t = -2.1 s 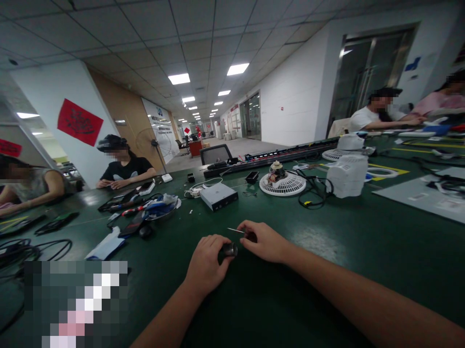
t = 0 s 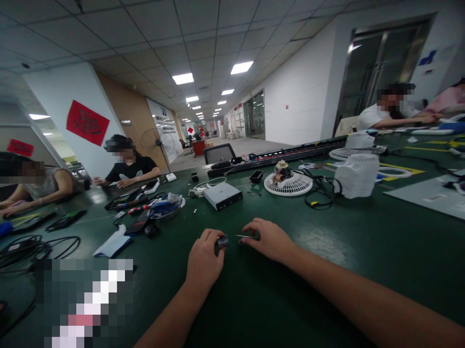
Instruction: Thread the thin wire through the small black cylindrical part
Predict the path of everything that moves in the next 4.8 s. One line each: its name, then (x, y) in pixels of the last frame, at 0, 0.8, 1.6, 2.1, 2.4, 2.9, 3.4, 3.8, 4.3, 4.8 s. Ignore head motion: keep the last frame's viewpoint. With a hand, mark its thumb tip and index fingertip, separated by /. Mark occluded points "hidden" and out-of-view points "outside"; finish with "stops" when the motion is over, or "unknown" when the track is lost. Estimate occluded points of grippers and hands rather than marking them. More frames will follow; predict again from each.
small black cylindrical part: (221, 243) (233, 246) (232, 252) (235, 254) (235, 251) (235, 256) (233, 255) (224, 248) stops
thin metal wire tool with dark handle: (248, 236) (249, 232) (247, 245) (246, 241) (247, 240) (249, 245) (246, 240) (242, 233) (245, 246) (243, 239)
left hand: (221, 245)/(224, 238) (237, 255)/(235, 241) (236, 259)/(237, 247) (241, 261)/(240, 246) (239, 260)/(239, 246) (240, 263)/(240, 250) (238, 263)/(239, 250) (228, 253)/(228, 244) stops
right hand: (244, 240)/(244, 233) (241, 236)/(236, 235) (240, 252)/(237, 240) (240, 249)/(241, 246) (240, 251)/(240, 246) (243, 257)/(240, 247) (242, 253)/(243, 250) (245, 241)/(237, 236) (246, 249)/(237, 249) (246, 241)/(240, 243)

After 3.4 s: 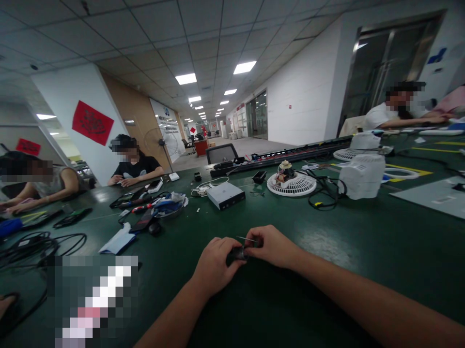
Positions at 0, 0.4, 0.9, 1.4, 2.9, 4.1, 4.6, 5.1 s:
small black cylindrical part: (236, 254) (228, 248) (228, 247) (227, 248) (235, 249) (236, 248) (230, 243) (231, 245)
left hand: (242, 263)/(242, 250) (231, 253)/(232, 243) (230, 252)/(231, 244) (230, 252)/(233, 244) (240, 255)/(240, 244) (236, 253)/(242, 246) (233, 248)/(233, 239) (233, 250)/(234, 239)
right hand: (246, 253)/(247, 249) (249, 240)/(240, 235) (249, 249)/(240, 249) (249, 241)/(243, 243) (243, 244)/(241, 243) (240, 250)/(245, 243) (244, 236)/(244, 233) (249, 244)/(245, 242)

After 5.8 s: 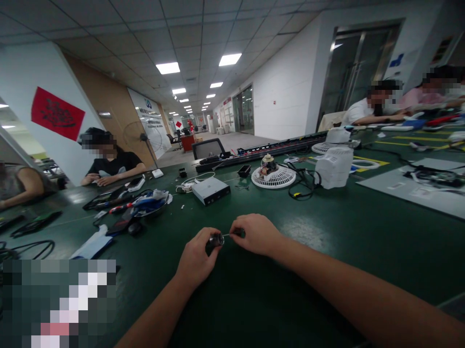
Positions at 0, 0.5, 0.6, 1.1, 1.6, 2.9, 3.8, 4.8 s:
left hand: (218, 246)/(221, 236) (219, 247)/(222, 235) (219, 247)/(222, 235) (219, 249)/(223, 236) (219, 250)/(224, 237) (220, 249)/(224, 236) (213, 243)/(212, 227) (224, 253)/(228, 246)
right hand: (234, 237)/(233, 237) (235, 237)/(234, 238) (235, 237)/(234, 239) (236, 238)/(235, 239) (235, 239)/(235, 240) (234, 241)/(234, 242) (231, 243)/(230, 238) (226, 249)/(230, 242)

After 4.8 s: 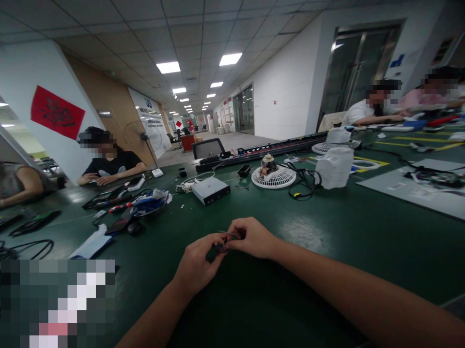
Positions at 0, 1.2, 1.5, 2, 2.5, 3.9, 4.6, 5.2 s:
small black cylindrical part: (216, 250) (214, 243) (215, 245) (217, 246) (217, 246) (218, 247) (222, 244) (215, 240)
left hand: (223, 253)/(227, 246) (217, 249)/(220, 240) (217, 249)/(220, 240) (218, 251)/(222, 241) (219, 251)/(223, 241) (225, 252)/(221, 240) (223, 249)/(219, 249) (216, 245)/(213, 244)
right hand: (225, 249)/(230, 242) (235, 242)/(231, 242) (234, 243)/(231, 244) (235, 241)/(234, 242) (236, 242)/(233, 243) (228, 240)/(226, 238) (226, 242)/(225, 234) (235, 239)/(229, 240)

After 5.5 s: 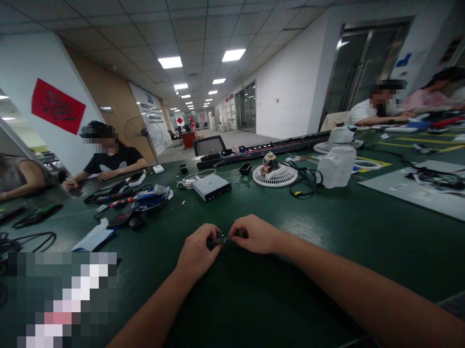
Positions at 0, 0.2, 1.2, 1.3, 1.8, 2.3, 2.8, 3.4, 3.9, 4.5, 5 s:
small black cylindrical part: (217, 239) (219, 239) (215, 240) (217, 244) (223, 247) (216, 235) (216, 241) (219, 240) (216, 238) (211, 234) (217, 242)
thin metal wire tool with dark handle: (235, 235) (235, 231) (232, 229) (230, 229) (232, 227) (235, 222) (237, 232) (238, 232) (234, 231) (235, 236) (237, 221)
left hand: (217, 243)/(216, 242) (218, 245)/(216, 244) (218, 243)/(216, 241) (222, 247)/(220, 245) (225, 252)/(220, 255) (218, 241)/(212, 247) (218, 245)/(213, 249) (219, 246)/(215, 250) (218, 244)/(214, 247) (213, 238)/(210, 241) (221, 246)/(216, 247)
right hand: (235, 237)/(229, 239) (235, 234)/(231, 235) (230, 238)/(229, 233) (229, 240)/(228, 237) (228, 242)/(229, 235) (234, 224)/(228, 223) (237, 235)/(232, 236) (237, 236)/(233, 237) (235, 235)/(231, 235) (233, 249)/(237, 241) (232, 233)/(228, 231)

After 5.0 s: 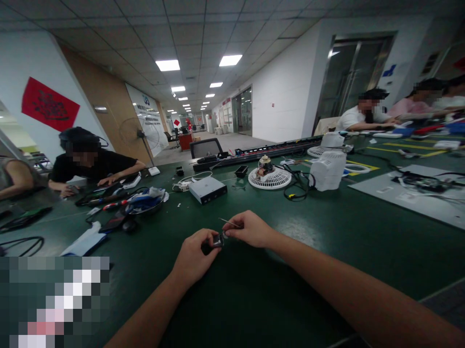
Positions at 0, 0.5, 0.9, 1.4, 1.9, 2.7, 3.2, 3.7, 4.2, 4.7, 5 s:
thin metal wire tool with dark handle: (232, 223) (227, 232) (226, 237) (230, 232) (231, 234) (227, 236) (229, 229) (229, 231) (230, 230) (224, 230) (227, 233)
left hand: (216, 249)/(211, 250) (219, 249)/(210, 253) (219, 252)/(213, 253) (214, 244)/(208, 240) (215, 246)/(212, 243) (209, 241)/(206, 238) (219, 253)/(217, 251) (220, 253)/(216, 256) (218, 251)/(213, 258) (214, 246)/(209, 251) (205, 242)/(202, 243)
right hand: (227, 236)/(223, 233) (223, 240)/(227, 239) (223, 245)/(223, 242) (233, 235)/(228, 233) (232, 238)/(228, 238) (224, 246)/(227, 242) (225, 245)/(222, 237) (225, 246)/(223, 242) (220, 244)/(224, 245) (221, 238)/(220, 234) (229, 235)/(223, 235)

